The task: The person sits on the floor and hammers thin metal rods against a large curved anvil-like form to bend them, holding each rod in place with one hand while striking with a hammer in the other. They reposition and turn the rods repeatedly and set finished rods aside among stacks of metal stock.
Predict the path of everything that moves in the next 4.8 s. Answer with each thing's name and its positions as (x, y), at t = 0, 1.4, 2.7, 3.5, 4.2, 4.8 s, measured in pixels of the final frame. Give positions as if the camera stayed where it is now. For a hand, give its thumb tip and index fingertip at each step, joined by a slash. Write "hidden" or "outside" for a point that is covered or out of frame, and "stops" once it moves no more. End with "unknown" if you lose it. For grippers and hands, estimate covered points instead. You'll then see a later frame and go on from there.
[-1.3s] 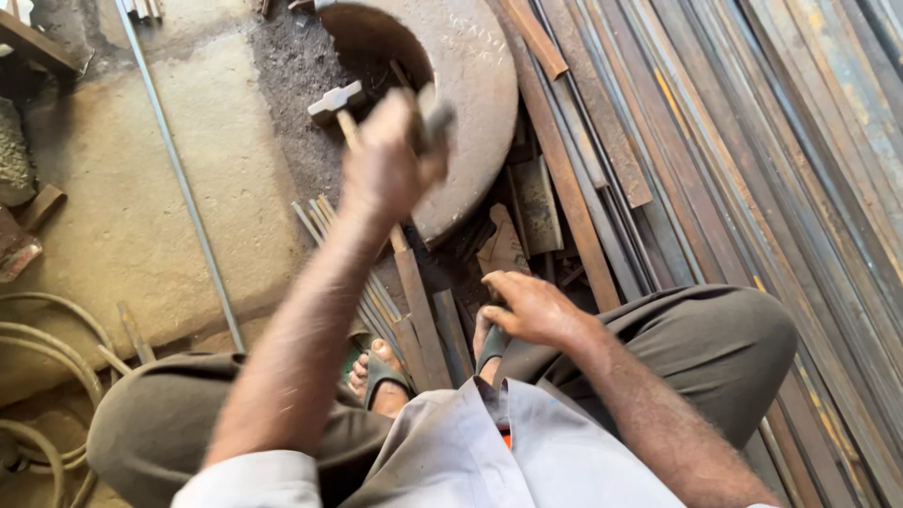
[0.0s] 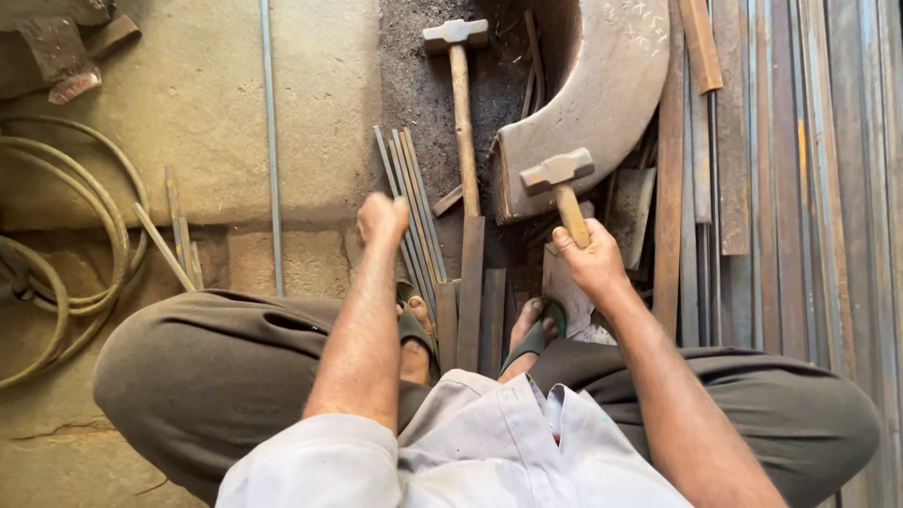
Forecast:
short-handled hammer: (563, 189) (572, 186) (569, 181) (559, 176) (589, 168) (583, 153)
thin square metal rod: hidden hidden (408, 276) (383, 111) (372, 229) (376, 227)
left hand: (401, 198)/(391, 205) (402, 247)/(388, 244) (445, 283)/(431, 280) (392, 124)/(389, 126) (428, 201)/(405, 217) (428, 207)/(402, 223)
right hand: (554, 235)/(569, 246) (550, 232)/(565, 239) (547, 228)/(562, 236) (543, 213)/(549, 220) (589, 200)/(582, 215) (559, 211)/(573, 205)

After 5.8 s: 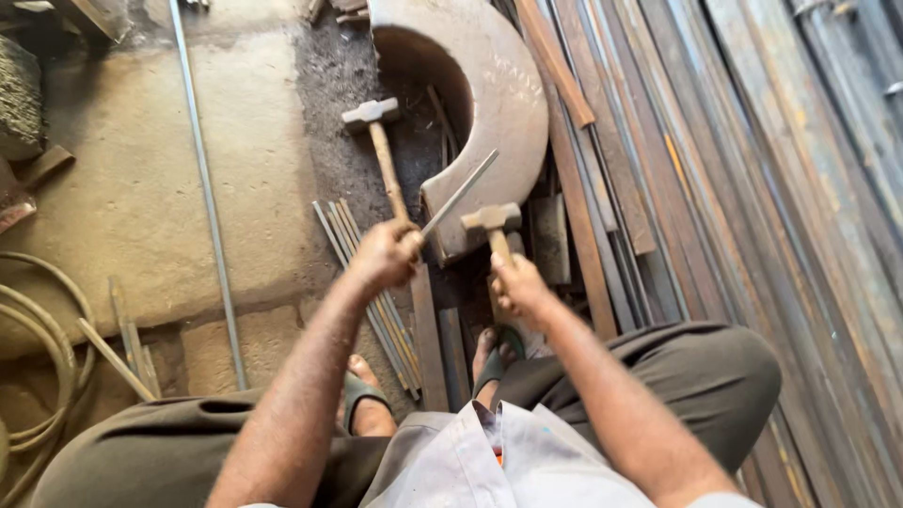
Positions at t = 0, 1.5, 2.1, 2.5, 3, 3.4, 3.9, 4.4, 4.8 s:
short-handled hammer: (495, 231) (478, 230) (497, 234) (494, 242) (526, 95) (508, 117) (497, 262) (495, 250) (494, 238)
thin square metal rod: (416, 243) (533, 193) (484, 213) (428, 216) (431, 221) (435, 227) (509, 182) (526, 151) (525, 152)
left hand: (419, 245)/(415, 258) (525, 205)/(542, 194) (485, 230)/(491, 224) (424, 217)/(422, 225) (426, 222)/(423, 237) (432, 226)/(429, 241) (503, 196)/(518, 197) (520, 165)/(540, 173) (518, 165)/(534, 175)
right hand: (496, 257)/(496, 273) (483, 273)/(486, 265) (486, 269)/(484, 278) (497, 262)/(491, 271) (519, 152)/(522, 146) (497, 155)/(501, 165) (488, 236)/(488, 243) (518, 164)/(533, 156) (511, 159)/(530, 155)

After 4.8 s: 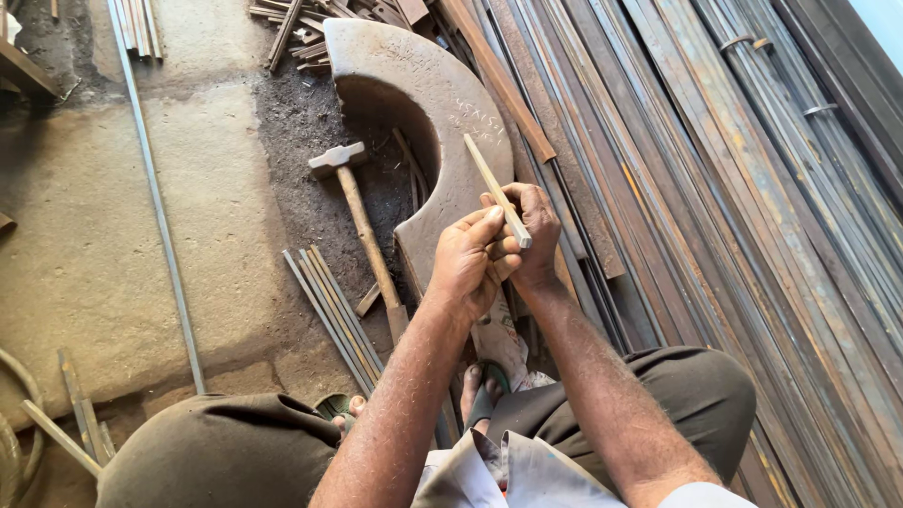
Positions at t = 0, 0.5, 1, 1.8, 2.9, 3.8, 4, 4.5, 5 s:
short-handled hammer: (473, 277) (471, 261) (477, 261) (462, 165) (482, 317) (482, 320) (482, 321) (479, 258) (472, 150)
thin square metal rod: (498, 193) (482, 206) (405, 256) (406, 254) (488, 222) (498, 210) (493, 219) (405, 253) (408, 252)
left hand: (493, 207)/(509, 215) (442, 236)/(435, 237) (401, 250)/(399, 270) (400, 247)/(400, 267) (476, 226)/(493, 219) (483, 209)/(504, 209) (476, 217)/(496, 219) (395, 279)/(400, 255) (394, 284)/(399, 250)
right hand: (485, 201)/(503, 196) (515, 178)/(509, 186) (469, 282)/(483, 276) (460, 182)/(472, 178) (482, 291)/(476, 306) (478, 294)/(475, 309) (481, 294)/(477, 307) (490, 265)/(477, 280) (468, 177)/(486, 165)

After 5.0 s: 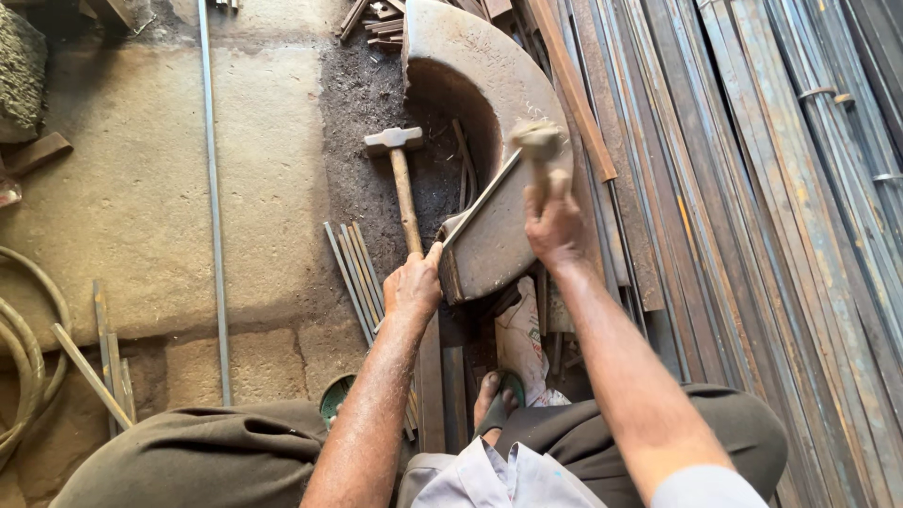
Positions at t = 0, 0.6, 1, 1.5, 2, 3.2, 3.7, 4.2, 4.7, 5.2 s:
short-handled hammer: (538, 155) (517, 246) (517, 235) (530, 234) (505, 258) (523, 289) (494, 270) (494, 268) (499, 275) (571, 222)
thin square metal rod: (444, 244) (443, 222) (132, 279) outside (140, 383) stops
thin square metal rod: hidden hidden hidden hidden hidden hidden (368, 374) (352, 305) (368, 265) (372, 307)
left hand: (426, 273)/(437, 241) (446, 229)/(440, 211) (171, 269)/(162, 256) (190, 481)/(132, 485) (108, 388)/(98, 367) (546, 299)/(521, 280) (367, 337)/(353, 338) (360, 302)/(362, 310) (373, 253)/(368, 272) (374, 301)/(353, 312)
right hand: (526, 181)/(545, 172) (505, 265)/(505, 281) (508, 255)/(507, 273) (525, 244)/(519, 257) (492, 263)/(494, 275) (489, 326)/(507, 303) (486, 301)/(496, 310) (483, 294)/(493, 304) (494, 300)/(497, 308) (559, 273)/(559, 275)

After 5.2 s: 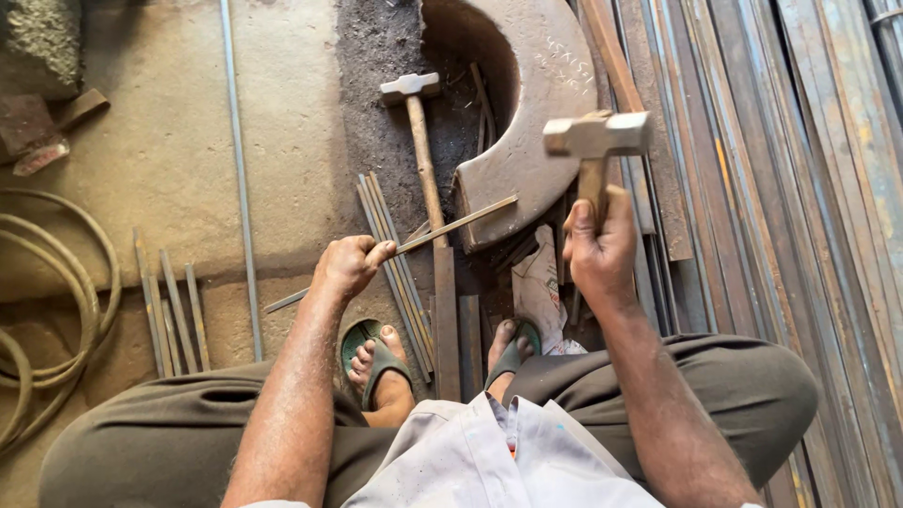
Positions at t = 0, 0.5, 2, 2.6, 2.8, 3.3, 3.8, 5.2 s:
short-handled hammer: (594, 155) (584, 163) hidden hidden hidden (493, 225) (499, 222) (524, 125)
thin square metal rod: (392, 253) (394, 254) (564, 179) (565, 174) (566, 174) (570, 173) (575, 176) (451, 197)
left hand: (393, 246)/(374, 257) (393, 248)/(371, 262) (554, 187)/(575, 186) (553, 185)/(576, 181) (556, 185)/(578, 178) (564, 178)/(580, 182) (565, 179)/(585, 190) (434, 226)/(447, 198)
right hand: (579, 210)/(580, 214) (559, 209)/(575, 206) (518, 258)/(522, 271) (519, 261)/(519, 270) (519, 259)/(519, 270) (520, 258)/(520, 272) (520, 259)/(517, 265) (528, 142)/(546, 137)

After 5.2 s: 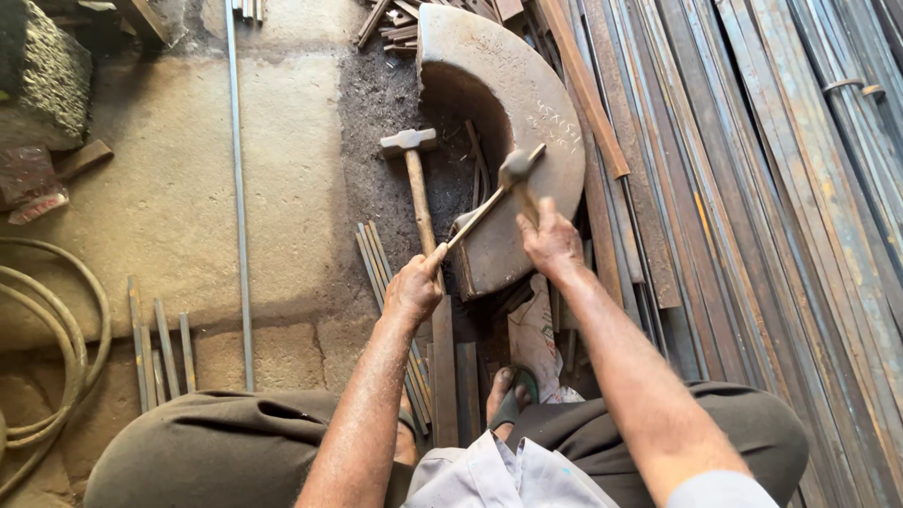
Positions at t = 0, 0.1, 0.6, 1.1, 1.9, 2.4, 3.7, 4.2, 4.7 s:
short-handled hammer: (519, 181) (538, 154) (532, 239) (520, 255) (540, 244) (544, 245) (531, 263) (531, 261) (523, 257)
thin square metal rod: (449, 246) (447, 246) (449, 254) (449, 261) (245, 448) (187, 380) stops
thin square metal rod: hidden hidden hidden hidden hidden hidden (390, 330) (389, 332) (367, 296)
left hand: (431, 273)/(444, 246) (427, 277)/(444, 245) (445, 273)/(439, 249) (443, 283)/(444, 263) (259, 454)/(244, 448) (205, 454)/(190, 454) (388, 326)/(378, 324) (391, 331)/(381, 326) (371, 294)/(362, 296)
right hand: (523, 196)/(540, 191) (528, 187)/(542, 188) (537, 253)/(530, 274) (509, 281)/(514, 283) (532, 272)/(536, 273) (538, 279)/(546, 283) (525, 286)/(538, 292) (525, 285)/(538, 288) (515, 280)/(529, 287)

